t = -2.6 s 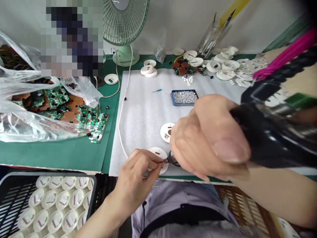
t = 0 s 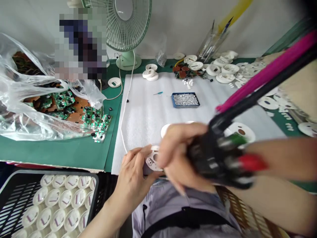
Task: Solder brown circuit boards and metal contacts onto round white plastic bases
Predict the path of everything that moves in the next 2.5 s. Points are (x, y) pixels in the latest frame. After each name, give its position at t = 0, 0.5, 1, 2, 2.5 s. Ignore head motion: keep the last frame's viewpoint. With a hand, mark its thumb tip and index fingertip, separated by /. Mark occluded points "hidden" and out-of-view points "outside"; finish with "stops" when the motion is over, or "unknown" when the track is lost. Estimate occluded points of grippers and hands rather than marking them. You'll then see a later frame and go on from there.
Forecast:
hanging electric screwdriver: (215, 159) (283, 143) (251, 81) (196, 69) (196, 69)
white round base with brown center: (155, 159) (156, 151) (162, 153) (186, 139) (165, 130)
white round base with brown center: hidden (189, 156) (187, 155) (192, 138) (173, 129)
white round base with brown center: hidden (196, 128) (196, 128) (196, 128) (223, 137)
white round base with brown center: hidden (217, 129) (217, 129) (232, 127) (228, 137)
white round base with brown center: hidden hidden outside (270, 128) hidden
white round base with brown center: hidden hidden outside (281, 131) hidden
left hand: (157, 165)/(153, 151) (192, 169)/(193, 158) (177, 165)/(166, 147) (200, 145)/(200, 130) (190, 131)/(173, 116)
right hand: (205, 170)/(165, 190) outside/(247, 150) outside/(274, 67) (254, 140)/(251, 122) (245, 143)/(223, 126)

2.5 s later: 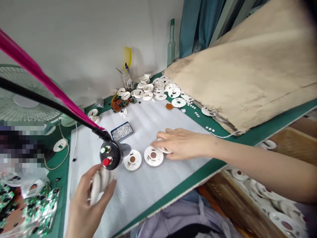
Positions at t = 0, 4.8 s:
left hand: (114, 176)/(104, 164) outside

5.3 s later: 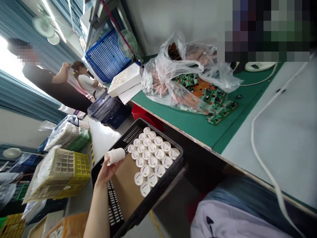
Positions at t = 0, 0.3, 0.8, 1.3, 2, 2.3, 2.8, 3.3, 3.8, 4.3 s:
stack of white round bases: (116, 156) (182, 130) hidden hidden hidden hidden hidden hidden hidden hidden
left hand: (111, 154)/(114, 149) (173, 126)/(179, 113) unknown

